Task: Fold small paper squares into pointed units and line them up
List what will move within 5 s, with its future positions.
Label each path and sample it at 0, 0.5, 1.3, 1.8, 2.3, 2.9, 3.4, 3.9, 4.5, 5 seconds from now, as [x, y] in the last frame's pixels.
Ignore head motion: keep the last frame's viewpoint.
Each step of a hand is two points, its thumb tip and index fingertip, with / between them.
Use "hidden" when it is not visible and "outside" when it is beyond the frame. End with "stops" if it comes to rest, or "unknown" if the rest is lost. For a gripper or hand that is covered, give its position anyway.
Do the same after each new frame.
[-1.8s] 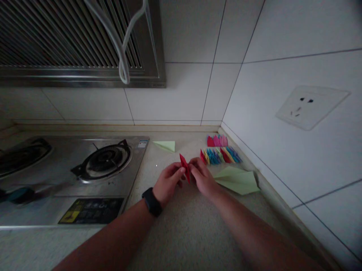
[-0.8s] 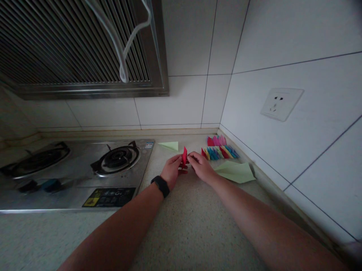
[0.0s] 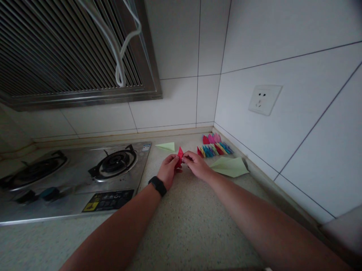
red folded paper unit: [180, 155] [181, 160] [180, 163] [180, 164] [183, 163] [181, 161] [182, 162] stops
left hand: [180, 156]/[180, 159] [181, 157]/[182, 163] [181, 158]/[180, 164] [181, 158]/[179, 164] [185, 161]/[187, 162] [179, 158]/[181, 155] [182, 161]/[179, 151] [180, 161]/[183, 160] [182, 164]/[184, 163] [181, 164]/[183, 164]
right hand: [183, 158]/[181, 160] [185, 160]/[185, 160] [184, 162]/[183, 159] [183, 164]/[183, 164] [185, 167]/[185, 162] [182, 161]/[183, 163] [183, 163]/[184, 163] stops

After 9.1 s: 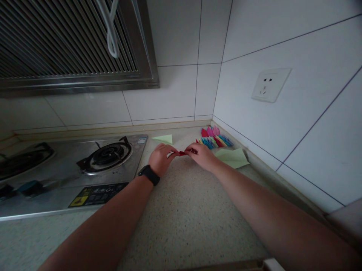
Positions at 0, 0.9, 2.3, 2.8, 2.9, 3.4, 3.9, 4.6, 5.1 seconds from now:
left hand: [180, 154]/[178, 154] [179, 157]/[180, 158] [179, 156]/[177, 159] [179, 158]/[178, 161] [179, 158]/[179, 161] [180, 158]/[180, 160] [178, 155]/[178, 156] [179, 157]/[181, 157] [180, 158]/[181, 158]

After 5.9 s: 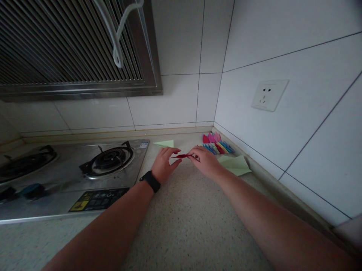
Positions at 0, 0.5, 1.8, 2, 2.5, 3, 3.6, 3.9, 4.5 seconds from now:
red folded paper unit: [183, 156] [183, 155] [180, 155] [179, 154] [180, 150] [194, 150] stops
left hand: [180, 160]/[181, 152] [177, 157]/[178, 155] [173, 153]/[173, 153] [170, 152]/[171, 152] [163, 148]/[163, 149] [171, 154]/[172, 157] [174, 155]/[174, 159] stops
right hand: [189, 157]/[188, 157] [190, 156]/[189, 156] [191, 156]/[191, 156] [191, 156]/[189, 154] [185, 168]/[182, 159] [192, 165]/[195, 160] [193, 164]/[197, 157] stops

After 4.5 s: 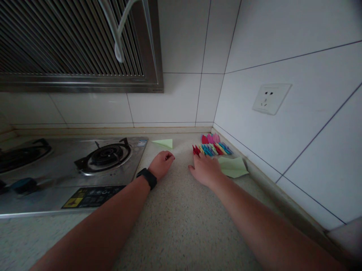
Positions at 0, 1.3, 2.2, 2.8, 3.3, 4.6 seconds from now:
light green paper airplane: [166, 143] [166, 143] [164, 144] [163, 148] [172, 138] [174, 149]
left hand: [174, 157]/[174, 161] [173, 161]/[175, 161] [157, 145]/[158, 147] [156, 146]/[156, 143] [168, 145]/[170, 147] [176, 157]/[176, 156]
right hand: [190, 165]/[194, 156] [177, 183]/[175, 181] [175, 181]/[174, 179] [174, 181]/[174, 178] [187, 156]/[185, 156] [175, 169]/[181, 159]

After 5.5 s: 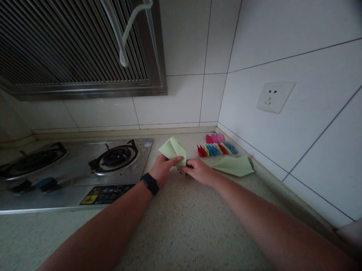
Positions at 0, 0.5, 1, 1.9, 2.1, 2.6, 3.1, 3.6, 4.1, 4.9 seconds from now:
light green paper airplane: [174, 151] [174, 155] [174, 153] [187, 155] [187, 154] [186, 149] [179, 149] [179, 151] [182, 150] [180, 154]
left hand: [180, 157]/[181, 154] [176, 153]/[177, 153] [170, 150]/[170, 150] [183, 162]/[182, 165] [181, 161]/[181, 160] [183, 163]/[183, 149] [177, 159]/[180, 149] [182, 160]/[176, 143] [184, 162]/[183, 158] [175, 156]/[176, 152]
right hand: [181, 169]/[181, 173] [181, 174]/[179, 177] [185, 165]/[187, 171] [194, 150]/[194, 152] [193, 150]/[190, 150] [187, 158]/[183, 153] [186, 160]/[181, 154] [185, 166]/[185, 157] [186, 164]/[186, 159] [196, 149]/[196, 145]

